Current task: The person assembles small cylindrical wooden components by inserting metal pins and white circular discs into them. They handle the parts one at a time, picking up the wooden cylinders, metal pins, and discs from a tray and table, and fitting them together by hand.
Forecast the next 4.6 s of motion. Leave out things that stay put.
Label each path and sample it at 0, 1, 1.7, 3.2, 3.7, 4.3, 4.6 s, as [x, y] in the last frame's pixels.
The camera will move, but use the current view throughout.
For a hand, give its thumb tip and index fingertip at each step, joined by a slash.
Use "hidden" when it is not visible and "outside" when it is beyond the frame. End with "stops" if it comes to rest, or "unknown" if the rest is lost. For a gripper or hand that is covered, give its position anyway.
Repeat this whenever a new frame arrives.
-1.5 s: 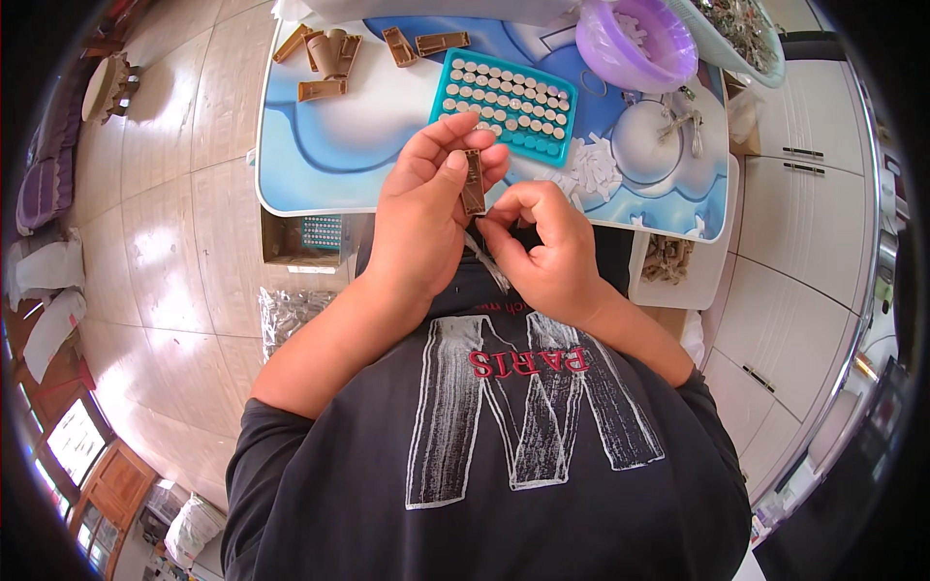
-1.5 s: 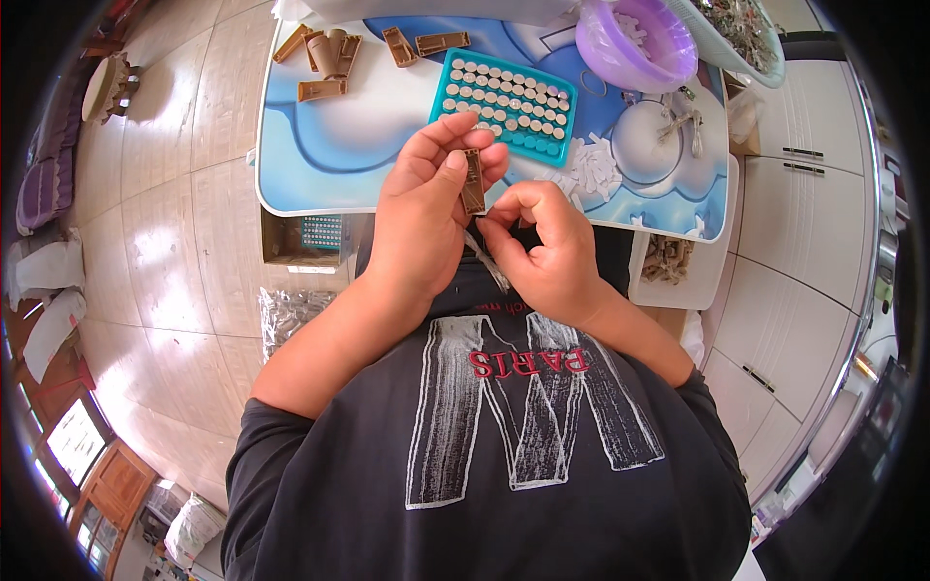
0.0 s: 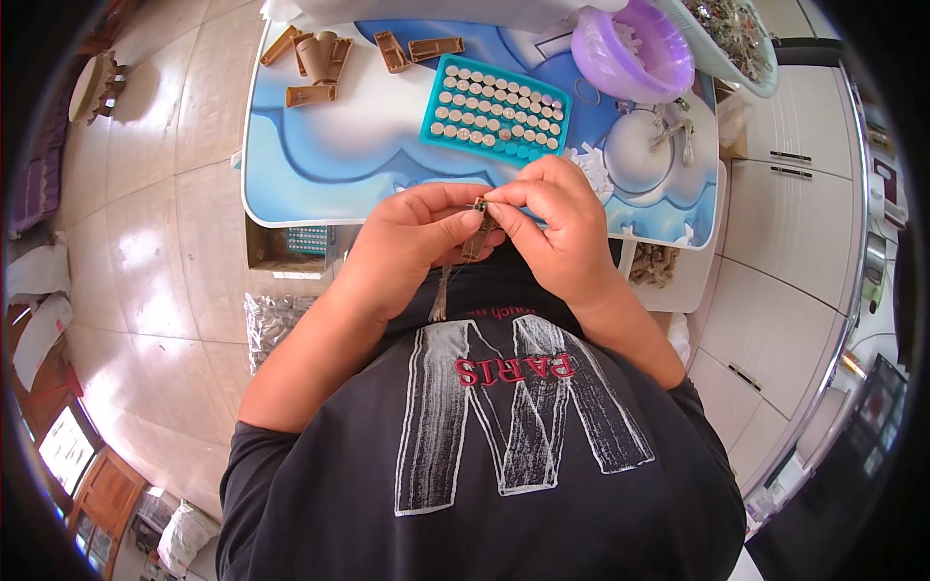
brown casing half with circuit: [477, 229] [461, 192] [461, 193] [458, 189] [460, 192] [447, 193] [427, 205]
silver wire bundle with circuit board: [440, 298] [455, 270] [456, 269] [453, 269] [451, 270] [434, 276] [415, 273]
silver button battery: hidden hidden hidden [463, 137] [464, 166] hidden hidden
left hand: [473, 205]/[489, 196] [449, 174]/[462, 161] [451, 175]/[464, 161] [447, 170]/[465, 160] [448, 171]/[466, 161] [437, 168]/[456, 163] [420, 174]/[439, 173]
right hand: [498, 207]/[505, 201] [474, 184]/[482, 177] [478, 182]/[484, 171] [478, 141]/[478, 130] [478, 173]/[486, 165] [469, 181]/[464, 172] [405, 117]/[403, 102]

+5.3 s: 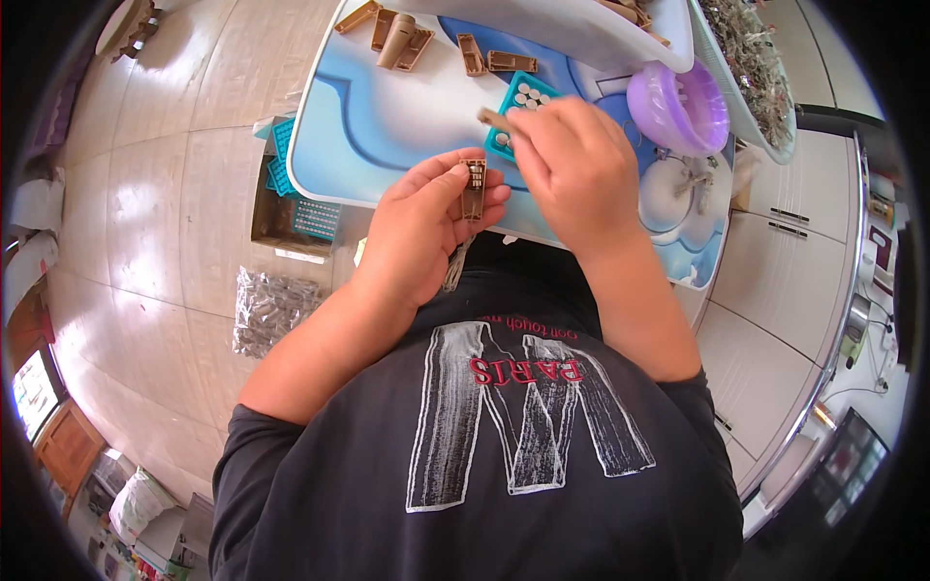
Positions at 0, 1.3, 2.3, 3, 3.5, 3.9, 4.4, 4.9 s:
brown casing half with circuit: [474, 190] [532, 211] [575, 220] [582, 215] [577, 213] [567, 225] [554, 240] [546, 238]
brown casing cover half: [497, 121] [543, 212] [586, 227] [592, 220] [587, 218] [575, 227] [562, 242] [555, 240]
silver wire bundle with circuit board: [455, 267] [503, 293] [525, 287] [533, 296] [531, 287] [514, 293] [494, 300] [507, 302]
left hand: [464, 163]/[486, 156] [529, 187]/[546, 177] [557, 245]/[553, 210] [556, 247]/[563, 211] [556, 241]/[558, 206] [552, 241]/[547, 218] [550, 232]/[563, 218] [552, 217]/[564, 213]
right hand: [522, 137]/[528, 131] [513, 250]/[562, 182] [603, 238]/[595, 195] [605, 217]/[603, 197] [601, 218]/[598, 184] [589, 233]/[584, 204] [618, 224]/[625, 207] [610, 217]/[615, 211]

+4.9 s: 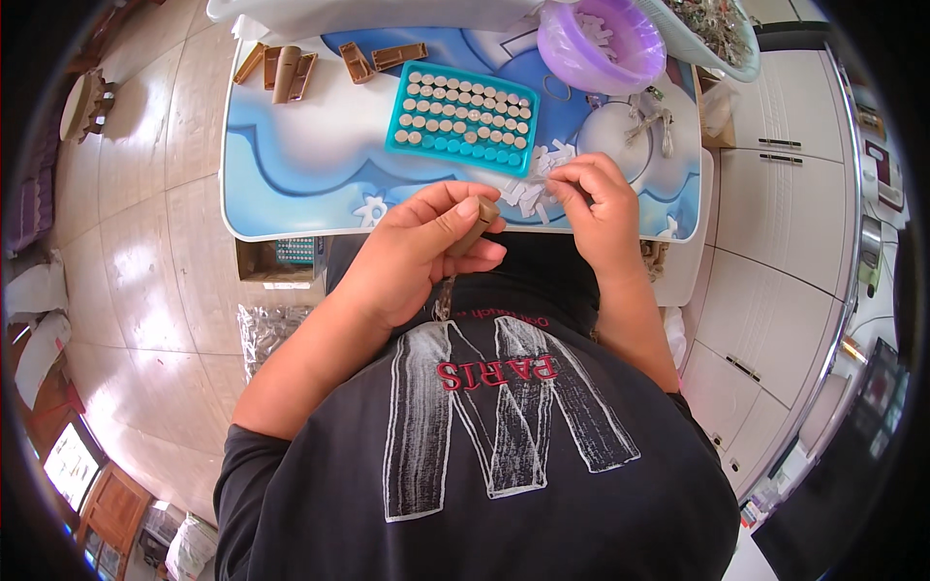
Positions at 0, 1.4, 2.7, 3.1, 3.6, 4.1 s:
brown casing half with circuit: [472, 225] [480, 233] [469, 233] [566, 228] [705, 267] hidden
brown casing cover half: [475, 227] [480, 235] [469, 235] [566, 230] [705, 267] hidden
brown hollow casing half: [250, 62] [250, 62] [250, 62] [250, 62] [279, 62] [314, 64]
silver wire bundle with circuit board: [443, 301] [490, 309] [467, 304] [492, 292] hidden hidden
small white tab: [546, 180] [496, 220] [486, 225] hidden hidden hidden
left hand: [469, 202]/[491, 194] [470, 202]/[498, 202] [467, 201]/[490, 203] [363, 102]/[346, 87] [323, 82]/[306, 59] [321, 77]/[310, 57]
right hand: [554, 184]/[558, 176] [508, 222]/[520, 215] [496, 230]/[500, 209] [599, 218]/[585, 185] [720, 261]/[713, 252] [688, 248]/[692, 243]

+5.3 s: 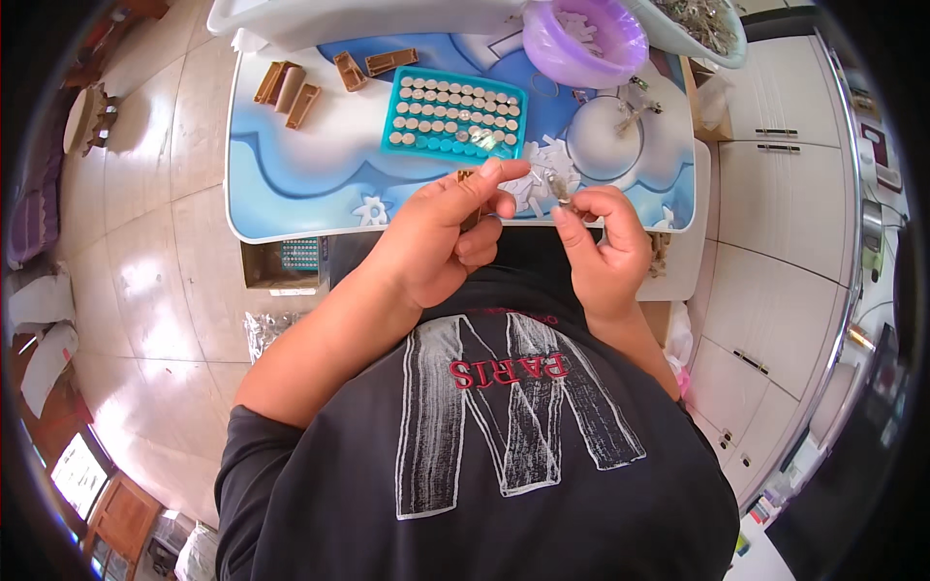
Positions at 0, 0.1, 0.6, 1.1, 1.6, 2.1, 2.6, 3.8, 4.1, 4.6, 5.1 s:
brown hollow casing half: [468, 196] [455, 192] [452, 204] [448, 221] [448, 220] [456, 213] [458, 216] [434, 198] [433, 200] [432, 204] [438, 223]
silver wire bundle with circuit board: [558, 189] [541, 190] [492, 207] [477, 301] [476, 292] [467, 290] [475, 270] [465, 272] [465, 274] [446, 274] [441, 280]
left hand: [490, 163]/[525, 171] [474, 157]/[511, 165] [478, 185]/[488, 196] [478, 218]/[488, 241] [475, 209]/[492, 214] [432, 183]/[475, 179] [439, 184]/[481, 177] [420, 168]/[441, 166] [418, 171]/[442, 166] [419, 176]/[444, 173] [430, 191]/[452, 185]
right hand: [560, 210]/[577, 201] [545, 213]/[562, 204] [534, 223]/[545, 213] [520, 209]/[524, 197] [510, 200]/[520, 195] [483, 210]/[491, 203] [478, 203]/[486, 196] [459, 237]/[470, 233] [453, 239]/[456, 225] [446, 244]/[446, 220] [469, 194]/[476, 178]

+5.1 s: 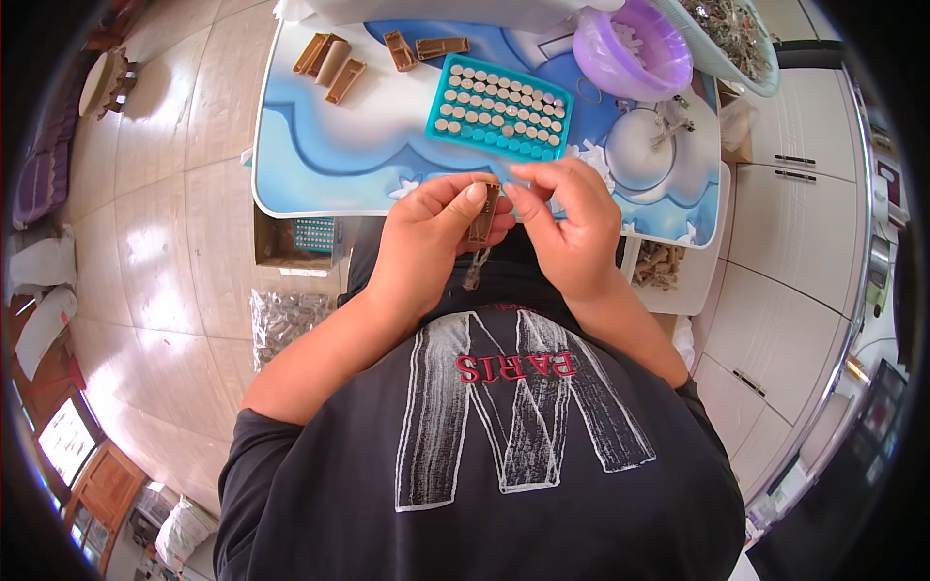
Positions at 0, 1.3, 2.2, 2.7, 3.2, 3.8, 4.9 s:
brown hollow casing half: [482, 214] [463, 189] [463, 188] [461, 187] [459, 191] [416, 199] [511, 212]
brown casing cover half: [344, 81] [344, 81] [344, 81] [344, 81] [344, 81] [344, 81] [555, 183]
silver wire bundle with circuit board: [474, 272] [462, 244] [465, 245] [463, 245] [464, 244] [439, 248] [509, 282]
silver button battery: hidden [497, 129] [468, 173] [467, 172] hidden hidden hidden
silver button battery: hidden hidden hidden [480, 135] [460, 167] hidden hidden
left hand: [473, 181]/[493, 179] [447, 161]/[471, 160] [447, 160]/[471, 160] [448, 160]/[472, 159] [447, 163]/[474, 161] [404, 169]/[427, 168] [508, 176]/[535, 188]
right hand: [513, 189]/[523, 174] [507, 135]/[512, 127] [497, 128]/[496, 114] [493, 142]/[499, 134] [473, 176]/[480, 168] [357, 104]/[372, 64] [543, 221]/[566, 152]

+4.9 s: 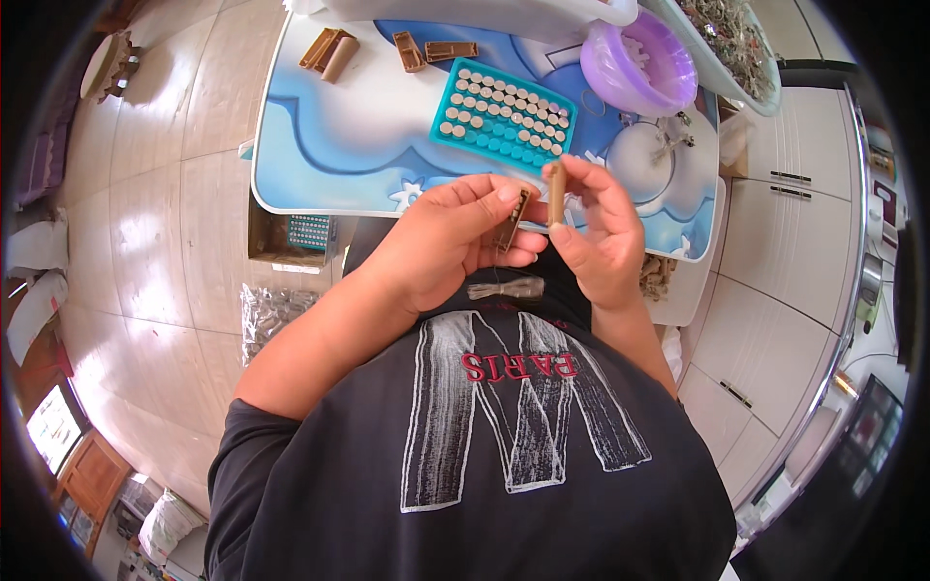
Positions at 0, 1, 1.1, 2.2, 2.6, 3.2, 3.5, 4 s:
brown hollow casing half: [510, 219] [506, 209] [506, 209] [536, 218] [523, 233] [504, 225] stops
brown casing cover half: [555, 193] [515, 210] [514, 210] [541, 220] [527, 233] [507, 226] stops
silver wire bundle with circuit board: [506, 289] [490, 271] [490, 271] hidden hidden [468, 278] [470, 277] [486, 279]
left hand: [508, 184]/[534, 197] [500, 182]/[525, 178] [498, 181]/[523, 177] [525, 235]/[517, 216] [520, 231]/[535, 223] [507, 197]/[525, 202] [504, 194]/[523, 200] [502, 190]/[526, 196]
right hand: [541, 230]/[567, 162] [517, 241]/[534, 182] [516, 239]/[534, 182] [565, 222]/[557, 196] [565, 237]/[575, 204] [587, 200]/[590, 184] [587, 201]/[591, 189] [587, 206]/[593, 202]

